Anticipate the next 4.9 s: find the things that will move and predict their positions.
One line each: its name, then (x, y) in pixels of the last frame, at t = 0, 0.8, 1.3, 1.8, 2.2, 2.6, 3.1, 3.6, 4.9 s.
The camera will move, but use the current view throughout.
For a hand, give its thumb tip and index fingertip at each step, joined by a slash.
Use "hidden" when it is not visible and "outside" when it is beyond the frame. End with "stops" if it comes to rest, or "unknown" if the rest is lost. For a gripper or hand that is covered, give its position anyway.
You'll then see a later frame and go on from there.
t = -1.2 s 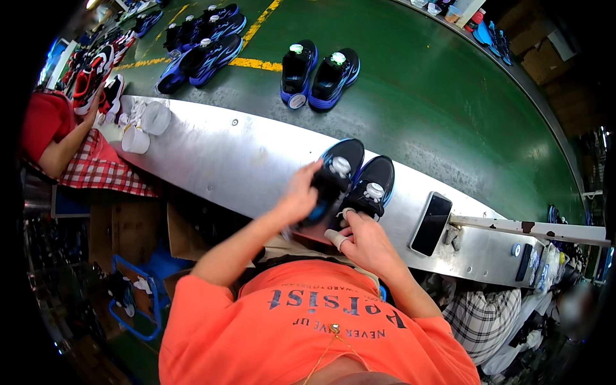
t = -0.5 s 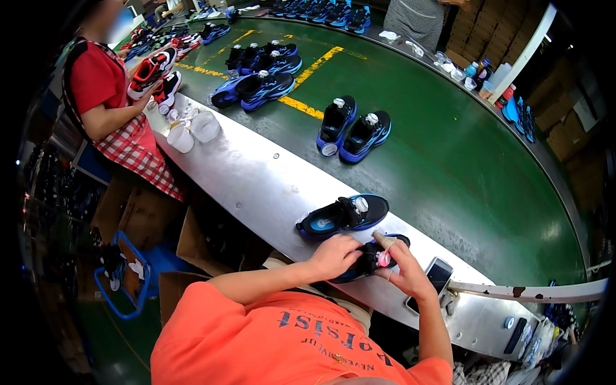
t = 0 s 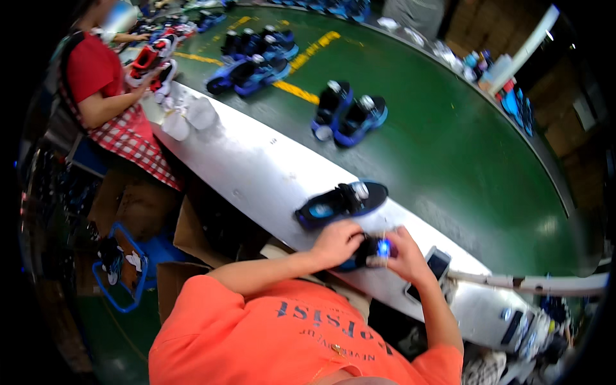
black and blue sneaker with white dial: (342, 203) (342, 203) (342, 203) (342, 203) (342, 203) (342, 203) (339, 220) (337, 223) (347, 237)
black and blue sneaker with white dial: (371, 251) (373, 254) (375, 257) (375, 255) (375, 254) (371, 260) (362, 267) (362, 267) (368, 270)
left hand: (360, 236)/(359, 233) (363, 253)/(350, 254) (345, 271)/(360, 273) (365, 263)/(356, 272) (367, 265)/(362, 275) (334, 221)/(340, 220) (327, 202)/(329, 199) (330, 234)/(319, 237) (349, 245)/(364, 234)
right hand: (373, 263)/(377, 235) (373, 267)/(372, 244) (375, 266)/(371, 241) (378, 268)/(378, 246) (375, 266)/(383, 242) (386, 250)/(385, 234) (347, 234)/(343, 206) (345, 235)/(343, 216) (362, 281)/(368, 261)

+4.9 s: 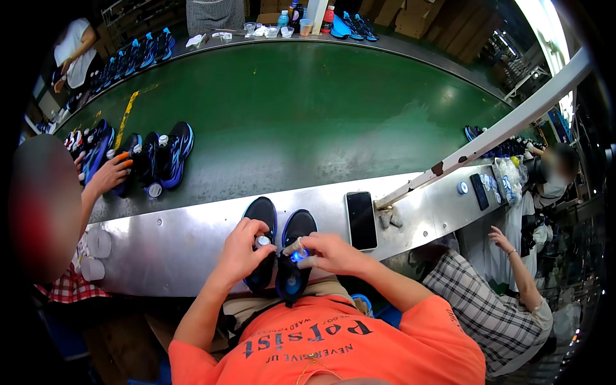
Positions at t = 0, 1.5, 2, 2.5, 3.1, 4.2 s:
black and blue sneaker with white dial: (295, 255) (292, 247) (290, 245) (291, 243) (289, 248) (289, 248)
left hand: (267, 248)/(271, 230) (292, 267)/(301, 274) (291, 263)/(301, 269) (287, 267)/(297, 273) (254, 240)/(255, 223) (253, 253)/(258, 230)
right hand: (300, 267)/(291, 248) (293, 256)/(286, 240) (293, 257)/(284, 246) (289, 253)/(282, 239) (238, 210)/(236, 198) (235, 218)/(230, 203)

